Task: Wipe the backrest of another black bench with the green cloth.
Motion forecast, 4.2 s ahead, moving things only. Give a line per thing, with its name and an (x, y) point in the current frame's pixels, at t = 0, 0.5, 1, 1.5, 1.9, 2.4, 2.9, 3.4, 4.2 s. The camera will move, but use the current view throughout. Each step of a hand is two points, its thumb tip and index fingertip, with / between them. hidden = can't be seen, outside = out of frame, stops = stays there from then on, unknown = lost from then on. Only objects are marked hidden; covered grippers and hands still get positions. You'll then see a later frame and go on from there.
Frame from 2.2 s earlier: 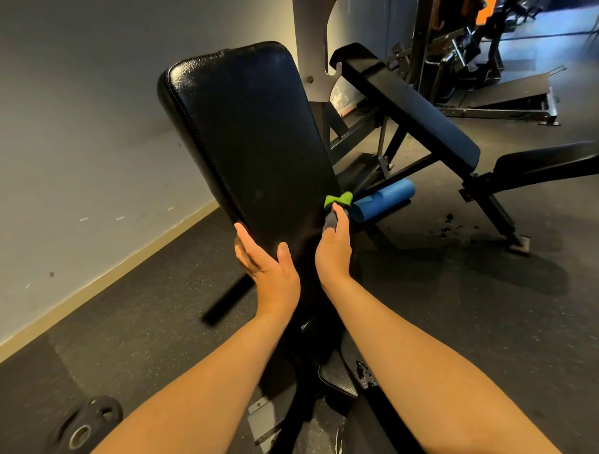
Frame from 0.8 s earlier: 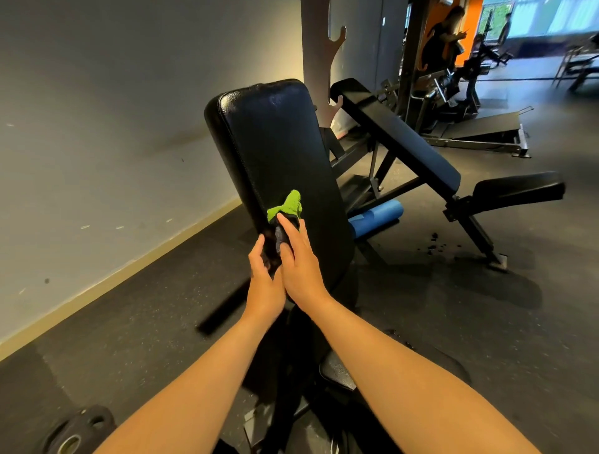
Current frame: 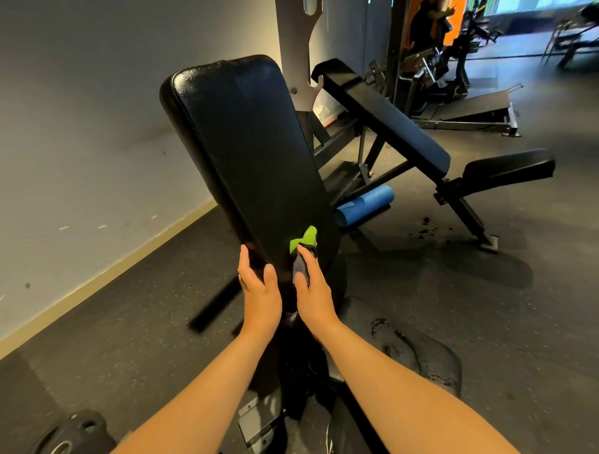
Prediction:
green and gray cloth: (303, 247) (318, 235) (334, 236) (328, 235) (294, 221) (302, 244) (264, 203) (269, 223) (267, 274)
left hand: (269, 263)/(241, 245) (289, 267)/(246, 252) (288, 268)/(248, 256) (289, 271)/(248, 257) (287, 270)/(249, 250) (266, 246)/(232, 227) (264, 253)/(231, 229) (251, 252)/(231, 230) (272, 290)/(258, 273)
right hand: (298, 270)/(300, 244) (315, 253)/(316, 230) (328, 248)/(337, 230) (321, 247)/(328, 228) (295, 245)/(287, 220) (295, 266)/(300, 237) (261, 230)/(257, 202) (266, 249)/(266, 217) (273, 306)/(270, 267)

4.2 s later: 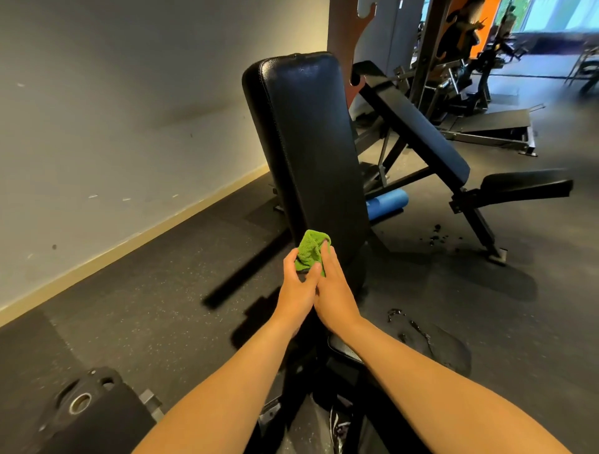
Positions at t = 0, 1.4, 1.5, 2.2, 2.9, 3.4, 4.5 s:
green and gray cloth: (312, 251) (331, 289) (344, 287) (368, 231) (370, 236) (345, 266) (325, 77)
left hand: (318, 265)/(304, 249) (334, 300)/(334, 293) (342, 303)/(346, 292) (337, 258)/(295, 248) (335, 262)/(295, 250) (335, 264)/(295, 247) (299, 67)/(285, 57)
right hand: (313, 280)/(315, 244) (325, 296)/(336, 285) (343, 292)/(350, 283) (365, 239)/(374, 228) (365, 247)/(373, 232) (343, 273)/(346, 263) (326, 84)/(323, 67)

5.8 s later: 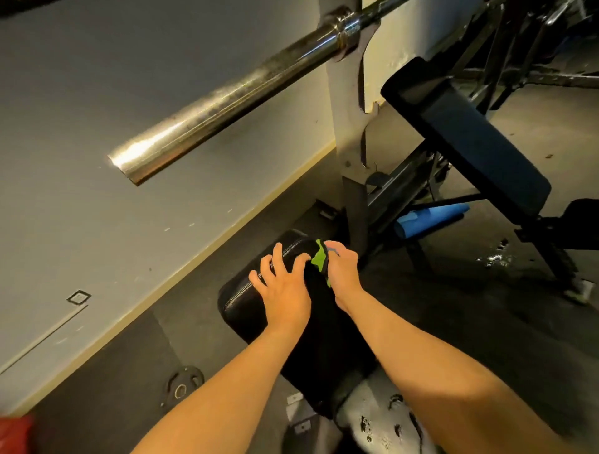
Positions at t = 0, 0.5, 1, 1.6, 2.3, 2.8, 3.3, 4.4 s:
green and gray cloth: (322, 257) (314, 233) (312, 243) (315, 246) (319, 251) (350, 308) (360, 325) (367, 337)
left hand: (297, 283)/(305, 253) (296, 285)/(302, 258) (303, 285)/(300, 253) (306, 286)/(302, 249) (310, 300)/(307, 259) (331, 317)/(323, 284) (341, 330)/(336, 295) (341, 346)/(347, 319)
right hand: (329, 251)/(319, 243) (314, 230)/(306, 226) (313, 229)/(299, 222) (318, 236)/(304, 225) (326, 244)/(312, 230) (354, 298)/(342, 288) (366, 317)/(354, 307) (376, 334)/(366, 320)

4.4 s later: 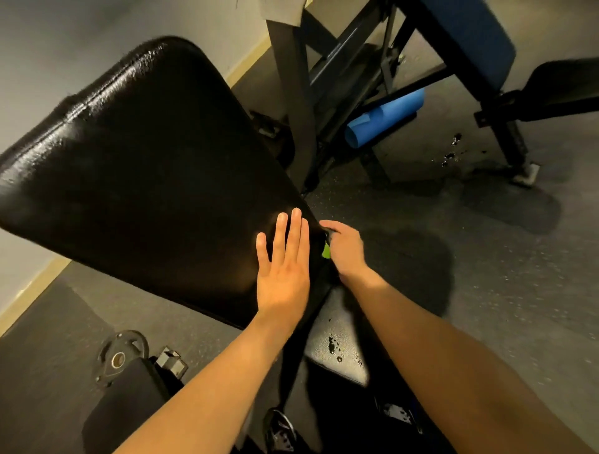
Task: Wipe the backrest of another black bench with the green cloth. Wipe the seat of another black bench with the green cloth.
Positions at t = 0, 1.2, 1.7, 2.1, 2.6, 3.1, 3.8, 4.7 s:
green and gray cloth: (327, 245) (300, 384) (267, 370) (271, 339) (264, 335) (261, 339) (281, 347) (263, 336)
left hand: (291, 259)/(295, 219) (302, 391)/(297, 362) (259, 376)/(250, 363) (271, 336)/(251, 319) (258, 339)/(247, 324) (259, 346)/(246, 330) (278, 344)/(290, 342) (262, 334)/(263, 318)
right hand: (338, 238)/(323, 225) (305, 378)/(301, 368) (292, 366)/(282, 356) (294, 334)/(289, 334) (290, 338)/(296, 326) (289, 339)/(303, 318) (295, 342)/(306, 322) (286, 341)/(295, 319)

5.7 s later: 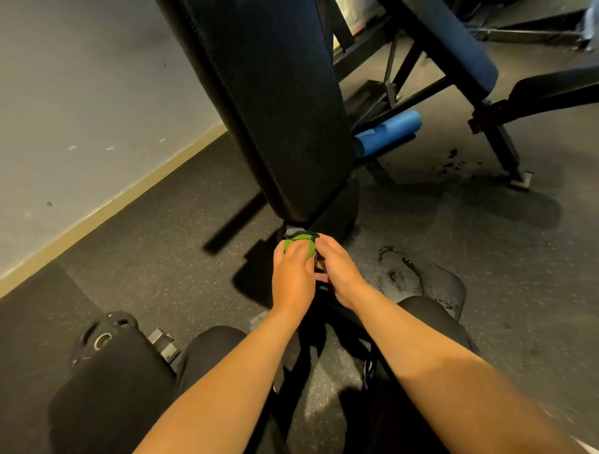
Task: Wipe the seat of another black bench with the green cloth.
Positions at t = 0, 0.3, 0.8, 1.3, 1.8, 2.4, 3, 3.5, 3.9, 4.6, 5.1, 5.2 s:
green and gray cloth: (300, 242) (317, 245) (322, 234) (334, 211) (356, 179) (350, 176) (352, 177) (358, 208) (358, 180) (354, 185) (356, 194) (356, 181)
left hand: (308, 251)/(317, 248) (330, 251)/(328, 233) (301, 248)/(290, 225) (315, 250)/(312, 222) (353, 223)/(352, 190) (352, 224)/(353, 191) (353, 222)/(355, 191) (358, 222)/(357, 190) (351, 225)/(346, 188) stops
right hand: (313, 238)/(306, 234) (322, 233)/(316, 228) (324, 226)/(323, 215) (331, 217)/(327, 208) (360, 173)/(346, 169) (352, 165)/(345, 171) (355, 170)/(347, 170) (364, 202)/(355, 197) (355, 182)/(369, 167) (353, 187)/(357, 174) (355, 196)/(360, 185) (356, 186)/(359, 172)

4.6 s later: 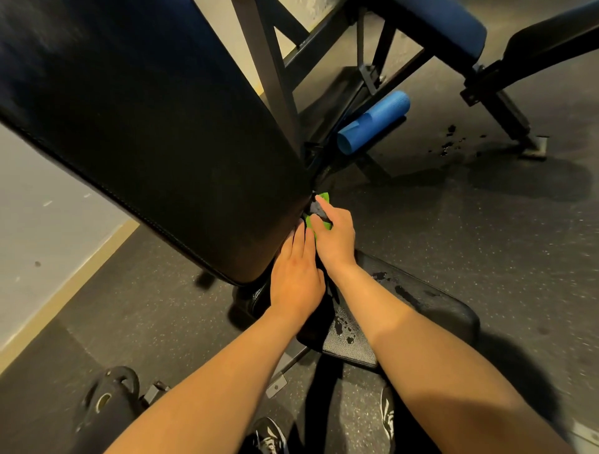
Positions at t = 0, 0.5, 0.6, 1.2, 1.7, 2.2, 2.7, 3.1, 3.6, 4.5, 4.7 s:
green and gray cloth: (318, 212) (325, 220) (319, 207) (323, 216) (332, 236) (327, 238) (317, 226) (316, 226) (326, 251) (327, 249) (311, 229)
left hand: (317, 264)/(306, 220) (316, 263)/(306, 221) (316, 263)/(307, 220) (317, 262)/(306, 219) (318, 259)/(308, 220) (306, 282)/(300, 242) (310, 283)/(301, 239) (310, 286)/(300, 243) (313, 287)/(311, 257) (312, 291)/(313, 280) (308, 292)/(310, 274)
right hand: (317, 216)/(320, 198) (324, 223)/(328, 208) (320, 213)/(322, 195) (323, 219)/(325, 200) (332, 238)/(340, 226) (322, 244)/(321, 238) (318, 231)/(322, 215) (319, 226)/(323, 208) (321, 256)/(327, 241) (326, 249)/(330, 236) (306, 227)/(314, 212)

